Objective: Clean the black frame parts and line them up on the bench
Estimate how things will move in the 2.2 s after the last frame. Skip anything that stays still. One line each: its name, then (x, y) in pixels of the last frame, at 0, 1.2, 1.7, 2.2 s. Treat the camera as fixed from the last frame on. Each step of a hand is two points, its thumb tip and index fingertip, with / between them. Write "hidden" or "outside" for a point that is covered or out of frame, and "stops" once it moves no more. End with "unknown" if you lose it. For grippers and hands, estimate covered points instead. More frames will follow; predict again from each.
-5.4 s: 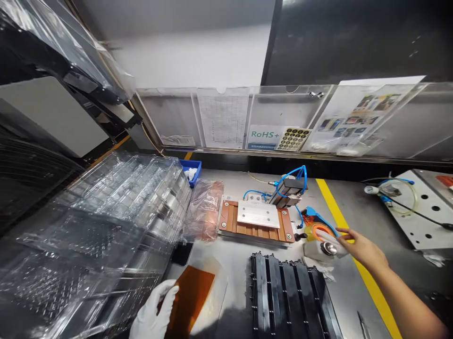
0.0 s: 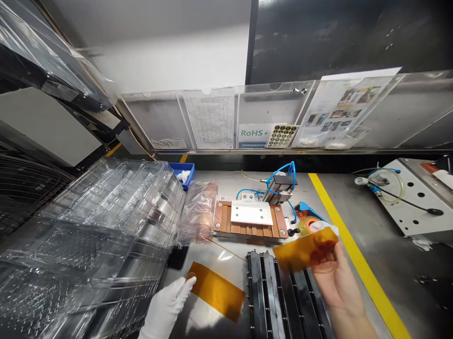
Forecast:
amber film piece: (306, 250) (254, 243) (253, 215) (252, 214)
amber film piece: (216, 291) (206, 276) stops
left hand: (187, 286)/(193, 285) (230, 230)/(227, 239) (235, 211)/(231, 217) (233, 208)/(230, 212)
right hand: (330, 240)/(322, 237) (277, 242)/(276, 252) (272, 213)/(279, 224) (269, 210)/(273, 216)

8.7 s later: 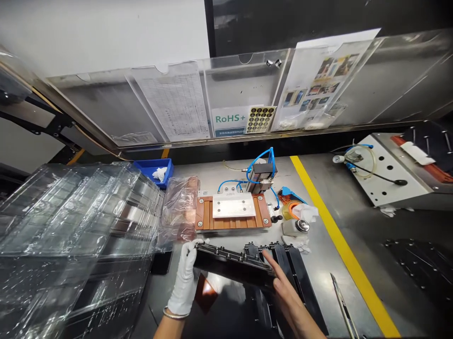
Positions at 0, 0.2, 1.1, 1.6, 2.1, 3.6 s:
black frame part: (234, 266) (236, 270) (240, 265) (239, 271) (238, 278) (230, 273)
left hand: (194, 248)/(198, 243) (196, 248)/(198, 243) (229, 276)/(240, 270) (211, 276)/(219, 268) (216, 281)/(216, 283) (211, 283)/(216, 283)
right hand: (273, 277)/(262, 252) (269, 282)/(258, 261) (263, 275)/(259, 261) (266, 284)/(261, 267) (266, 283)/(258, 270) (252, 276)/(247, 267)

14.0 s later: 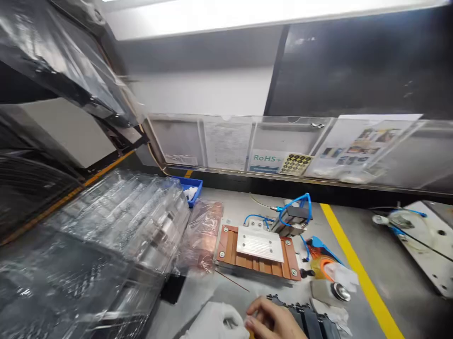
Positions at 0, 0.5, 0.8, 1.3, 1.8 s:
amber film piece: (251, 333) (263, 271) (262, 250) (261, 247) (260, 247)
left hand: (246, 326)/(239, 333) (239, 256)/(234, 263) (242, 242)/(237, 247) (241, 236)/(237, 241) (241, 236)/(235, 236)

